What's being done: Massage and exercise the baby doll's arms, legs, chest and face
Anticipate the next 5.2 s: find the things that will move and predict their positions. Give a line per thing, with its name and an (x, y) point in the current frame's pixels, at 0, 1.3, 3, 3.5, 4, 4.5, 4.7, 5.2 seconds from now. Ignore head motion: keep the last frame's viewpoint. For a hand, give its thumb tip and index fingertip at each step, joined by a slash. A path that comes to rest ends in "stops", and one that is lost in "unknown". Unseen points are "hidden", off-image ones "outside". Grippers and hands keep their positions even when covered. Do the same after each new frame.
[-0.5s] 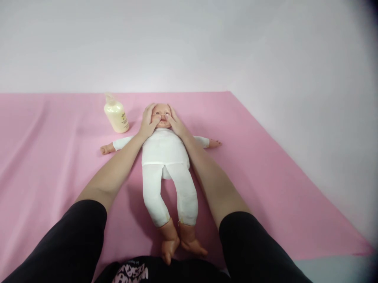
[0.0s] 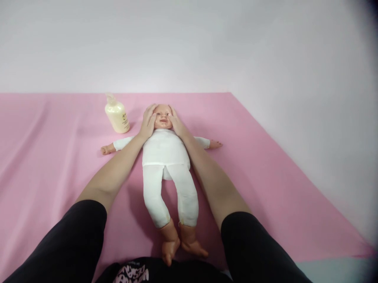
left hand: (155, 115)/(158, 106) (154, 112)/(156, 105) (152, 109)/(151, 109) (159, 115)/(153, 105) (150, 109)/(152, 107) (158, 114)/(153, 108) (163, 119)/(154, 108) (159, 116)/(153, 107)

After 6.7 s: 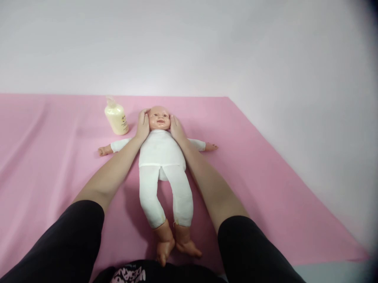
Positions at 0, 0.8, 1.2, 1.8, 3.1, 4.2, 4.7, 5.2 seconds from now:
left hand: (146, 113)/(150, 111) (156, 118)/(151, 109) (147, 114)/(150, 110) (153, 115)/(151, 109) (152, 117)/(153, 107) (156, 119)/(153, 106) (163, 130)/(153, 106) (157, 122)/(153, 106)

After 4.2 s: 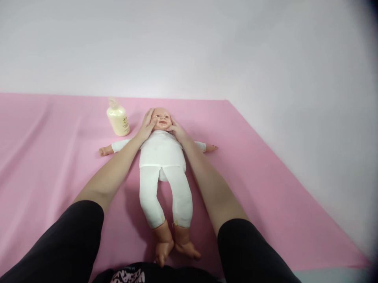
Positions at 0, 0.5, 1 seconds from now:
left hand: (157, 121)/(154, 108) (164, 132)/(154, 108) (158, 123)/(155, 108)

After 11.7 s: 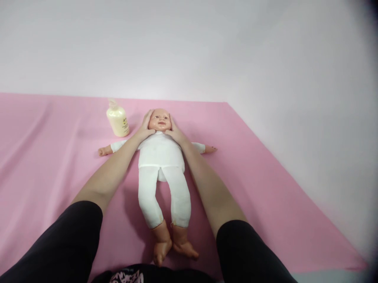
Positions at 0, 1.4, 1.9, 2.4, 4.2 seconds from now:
left hand: (157, 130)/(154, 109) (158, 131)/(152, 109) (151, 125)/(152, 109) (158, 123)/(153, 109) (135, 91)/(133, 93)

